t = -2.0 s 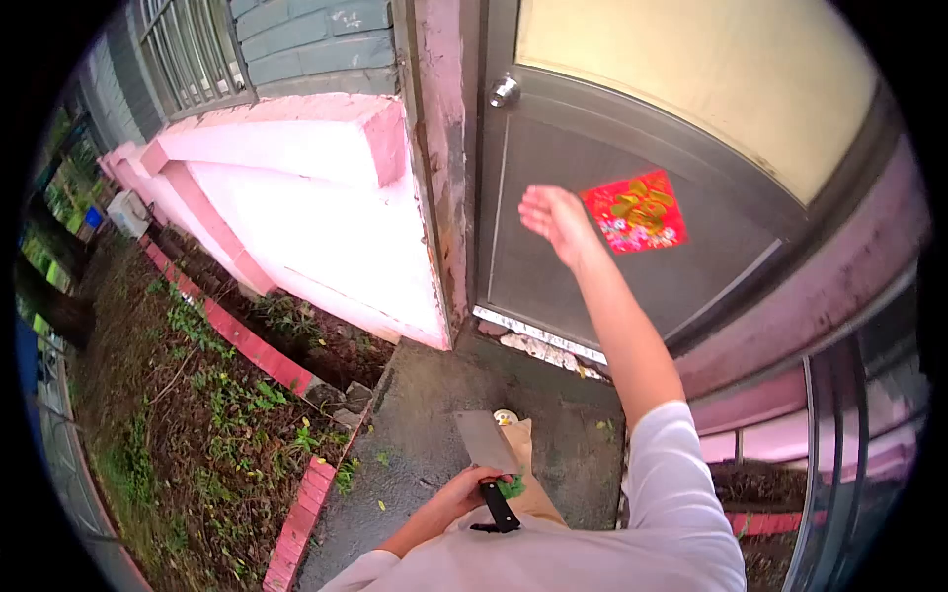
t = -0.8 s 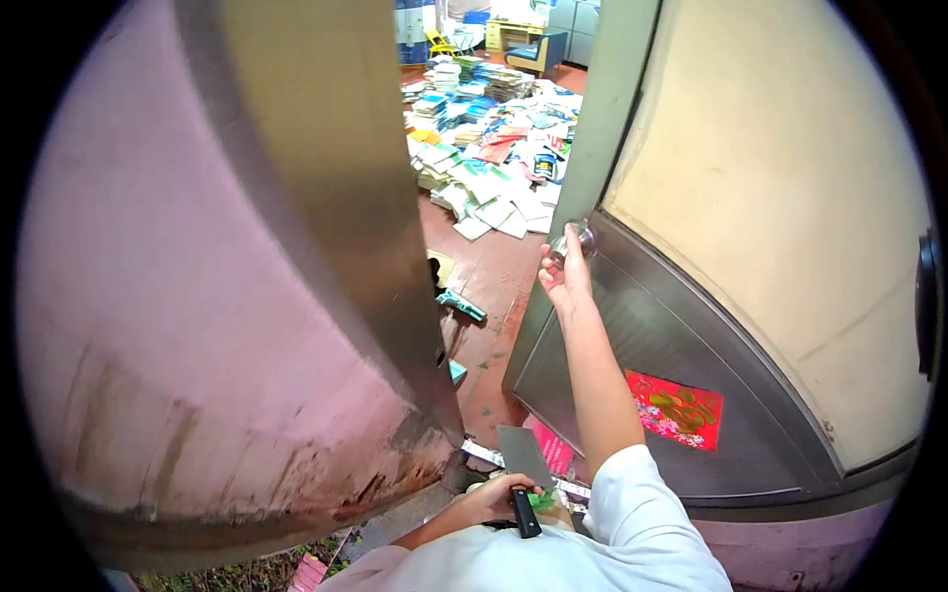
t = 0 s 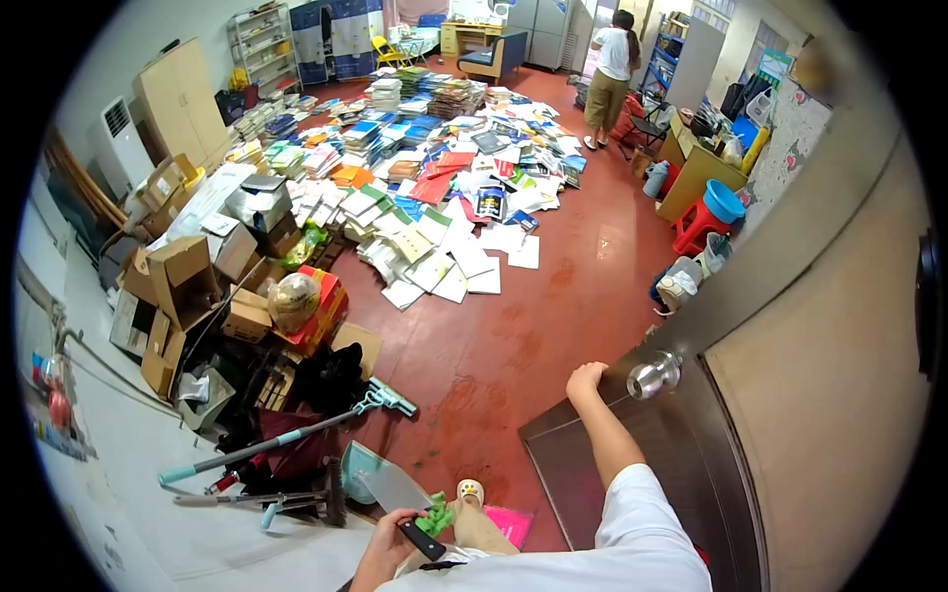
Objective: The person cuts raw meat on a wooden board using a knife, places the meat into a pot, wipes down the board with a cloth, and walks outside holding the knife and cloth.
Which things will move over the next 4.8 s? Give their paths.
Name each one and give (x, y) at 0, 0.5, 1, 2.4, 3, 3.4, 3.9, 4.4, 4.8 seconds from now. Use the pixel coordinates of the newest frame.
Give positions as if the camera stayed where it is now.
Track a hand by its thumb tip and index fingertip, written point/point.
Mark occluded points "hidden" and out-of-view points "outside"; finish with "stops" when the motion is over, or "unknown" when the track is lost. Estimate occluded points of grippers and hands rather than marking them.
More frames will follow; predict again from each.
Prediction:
metal door with round knob: (726, 429) (735, 437) (699, 412) hidden hidden hidden hidden hidden hidden
black-handled cleaver: (398, 499) (420, 338) (494, 176) (639, 120) (645, 111) (645, 99) (659, 91) (671, 89) (668, 87)
green cloth: (436, 517) (453, 350) (512, 180) (655, 137) (666, 121) (682, 114) (697, 112) (694, 117) (694, 101)
left hand: (411, 512)/(422, 515) (420, 348)/(434, 352) (495, 183)/(502, 187) (640, 123)/(646, 125) (646, 114)/(651, 117) (646, 101)/(650, 104) (661, 92)/(663, 95) (672, 90)/(673, 93) (668, 87)/(670, 90)
right hand: (576, 382)/(583, 375) (616, 365)/(621, 367) (577, 372)/(580, 383) (656, 144)/(656, 145) (668, 127)/(666, 128) (684, 119)/(685, 119) (698, 117)/(700, 116) (691, 121)/(693, 121) (699, 105)/(702, 106)

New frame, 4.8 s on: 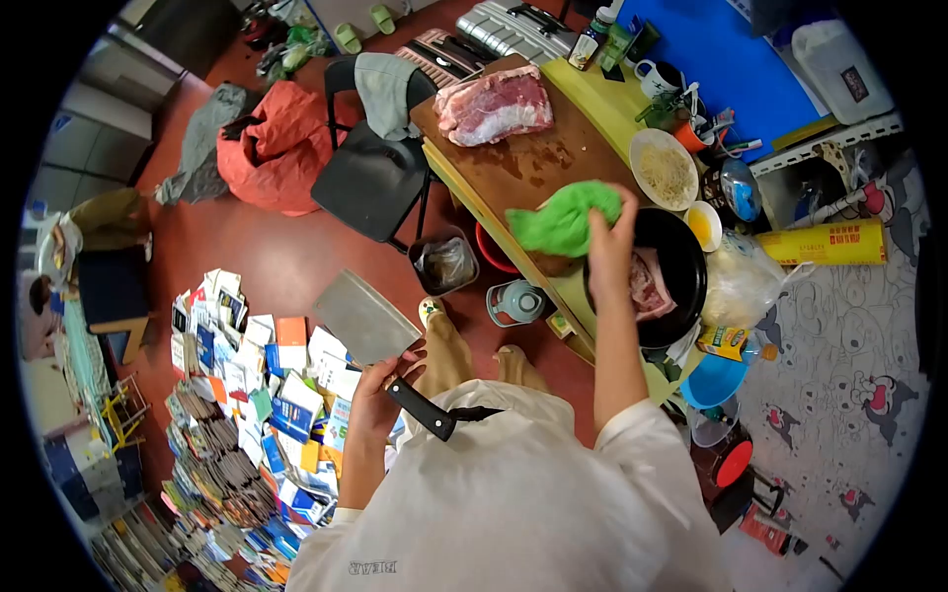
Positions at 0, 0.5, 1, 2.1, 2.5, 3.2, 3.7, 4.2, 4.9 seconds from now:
black-handled cleaver: (373, 329) (302, 262) (334, 218) (335, 167) (356, 135) (551, 122) (554, 154) (587, 147) (532, 114)
green cloth: (563, 219) (565, 144) (554, 190) (623, 189) (626, 196) (629, 207) stops
slab of raw meat: (493, 107) (493, 107) (493, 107) (493, 107) (493, 107) (499, 109) (498, 121) (512, 120) (523, 145)
left hand: (390, 359)/(411, 359) (307, 288)/(325, 293) (334, 249)/(353, 257) (327, 195)/(339, 207) (359, 167)/(376, 181) (470, 90)/(453, 71) (493, 99)/(476, 90) (512, 86)/(512, 82) (510, 135)/(513, 102)
right hand: (595, 212)/(608, 188) (539, 150)/(551, 133) (533, 219)/(535, 205) (607, 193)/(625, 192) (625, 179)/(644, 178) (535, 155)/(537, 174) (539, 186)/(537, 202) (569, 185)/(563, 198) (535, 141)/(532, 174)

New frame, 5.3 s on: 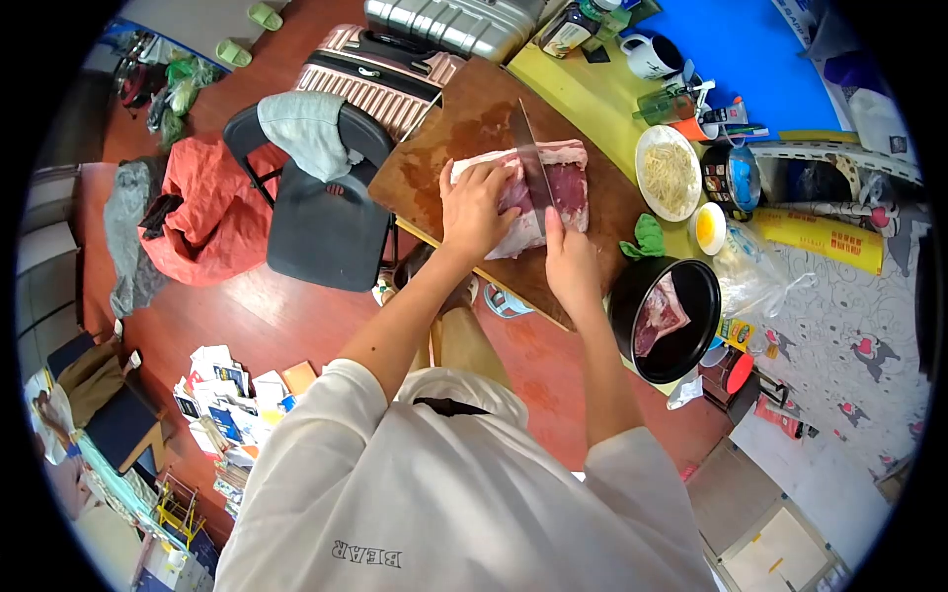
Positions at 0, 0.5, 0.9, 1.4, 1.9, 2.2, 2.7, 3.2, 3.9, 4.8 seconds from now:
black-handled cleaver: (533, 166) (523, 135) (524, 142) (515, 127) (559, 150) (548, 230) (542, 226) (544, 224) (535, 195) (536, 203)
left hand: (514, 210)/(512, 173) (510, 206)/(510, 177) (505, 203)/(509, 179) (501, 206)/(507, 181) (499, 226)/(507, 199) stops
right hand: (550, 211)/(549, 236) (536, 173)/(544, 207) (535, 185)/(539, 218) (527, 171)/(530, 202) (576, 200)/(562, 232) (563, 281)/(560, 296) (556, 271)/(549, 286) (550, 268)/(547, 283) (548, 242)/(542, 265) (548, 255)/(547, 278)

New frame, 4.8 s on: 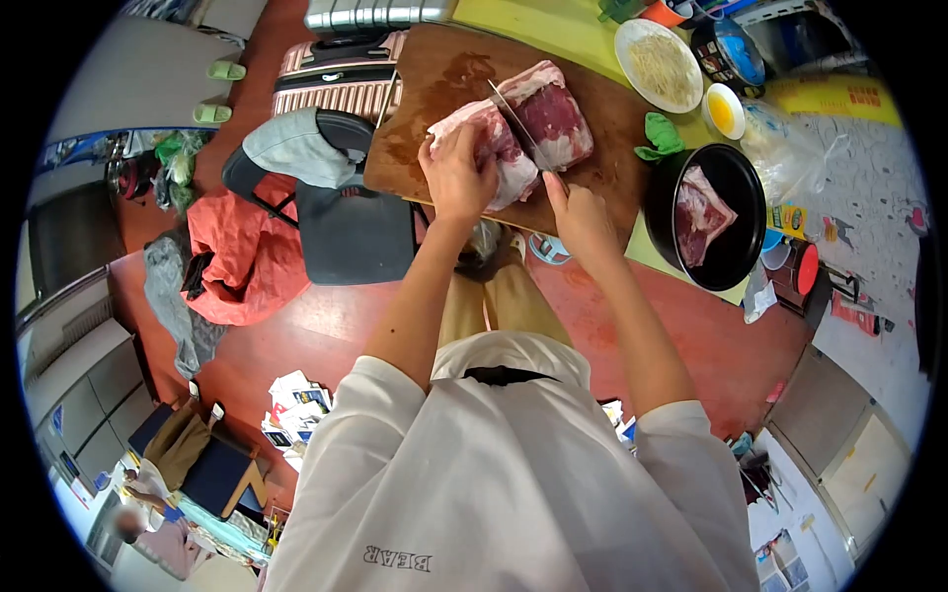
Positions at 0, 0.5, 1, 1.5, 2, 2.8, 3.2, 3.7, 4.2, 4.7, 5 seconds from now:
black-handled cleaver: (518, 129) (541, 162) (580, 241) (517, 119) (510, 115) (507, 68) (502, 84) (474, 51) (523, 123) (510, 122) (503, 105)
slab of raw meat: (514, 133) (520, 136) (522, 137) (525, 135) (521, 138) (556, 114) (532, 125) (543, 116) (545, 116) (542, 115) (549, 111)
left hand: (489, 160)/(483, 130) (489, 150)/(481, 122) (488, 162)/(479, 130) (505, 160)/(495, 131) (501, 136)/(468, 105) (495, 138)/(480, 116) (495, 121)/(482, 107) (488, 127)/(487, 112) (487, 138)/(479, 118) (488, 139)/(484, 117) (496, 146)/(496, 124)
right hand: (546, 175)/(560, 203) (559, 210)/(569, 229) (610, 291)/(613, 305) (549, 167)/(559, 198) (538, 160)/(549, 188) (521, 105)/(524, 140) (524, 125)/(535, 161) (494, 85)/(510, 121) (560, 162)/(568, 194) (540, 165)/(553, 194) (530, 145)/(542, 179)

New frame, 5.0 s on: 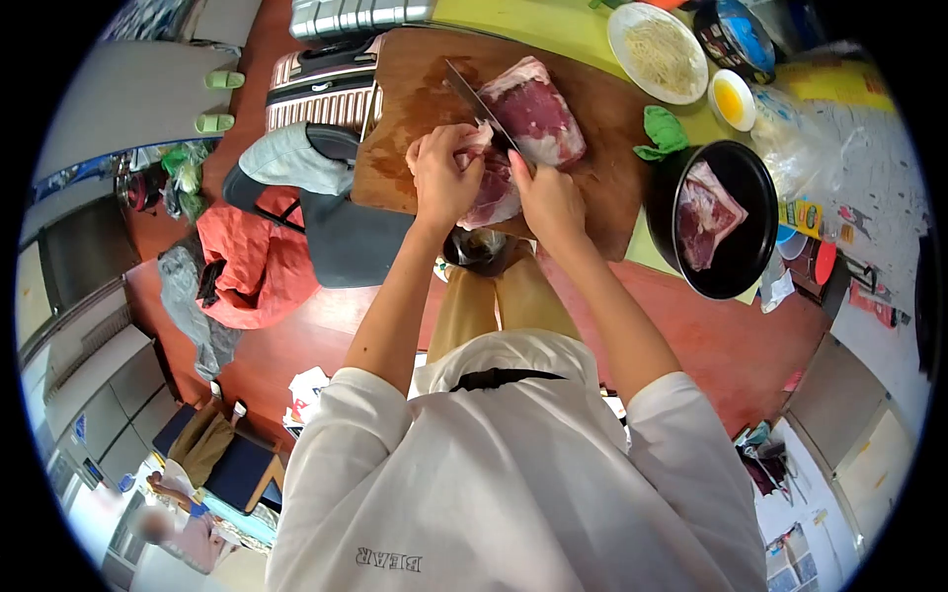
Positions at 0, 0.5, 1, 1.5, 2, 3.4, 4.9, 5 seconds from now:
black-handled cleaver: (483, 112) (502, 138) (509, 151) (519, 151) (504, 139) (533, 194) (560, 227) (578, 234)
left hand: (477, 159)/(476, 135) (477, 153)/(473, 130) (475, 158)/(469, 134) (462, 135)/(456, 121) (466, 136)/(461, 120) (465, 150)/(459, 136) (462, 194)/(442, 157) (458, 206)/(434, 153)
right hand: (512, 155)/(531, 187) (532, 189)/(548, 215) (530, 198)/(548, 224) (553, 201)/(558, 229) (528, 186)/(543, 215) (555, 237)/(570, 261) (589, 284)/(602, 292) (603, 291)/(606, 299)

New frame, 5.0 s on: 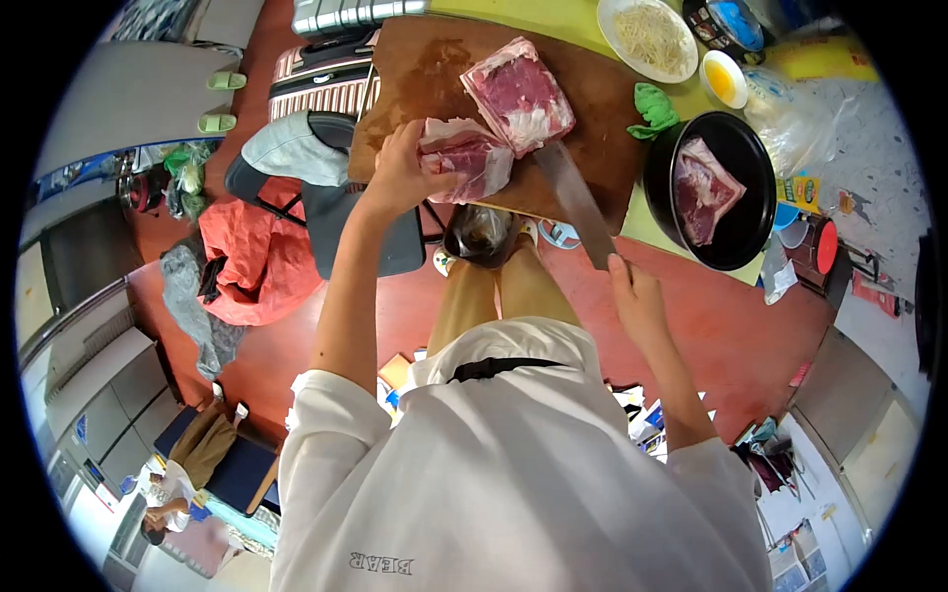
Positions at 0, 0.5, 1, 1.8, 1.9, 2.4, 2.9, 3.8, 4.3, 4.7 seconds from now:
black-handled cleaver: (576, 204) (603, 101) (610, 173) (606, 189) (603, 168) (605, 145) (594, 139) (574, 131) (566, 131) (566, 131)
slab of raw meat: (518, 96) (518, 96) (518, 96) (518, 96) (518, 96) (518, 96) (522, 95) (467, 267) (465, 341) (688, 299)
piece of raw meat: (464, 160) (458, 156) (552, 130) (697, 189) stops
left hand: (456, 176)/(431, 127) (450, 161)/(430, 121) (593, 125)/(581, 81) (755, 172)/(767, 154) (693, 115)/(693, 95) (500, 110)/(495, 114) (520, 85)/(496, 91) (434, 284)/(436, 249) (437, 363)/(437, 334) (683, 308)/(675, 281)
right hand: (604, 259)/(607, 270) (610, 160)/(626, 173) (609, 227)/(624, 229) (613, 233)/(628, 231) (619, 235)/(629, 228) (620, 208)/(624, 218) (613, 201)/(617, 219) (586, 207)/(601, 198) (590, 296)/(597, 280) (713, 324)/(717, 311)

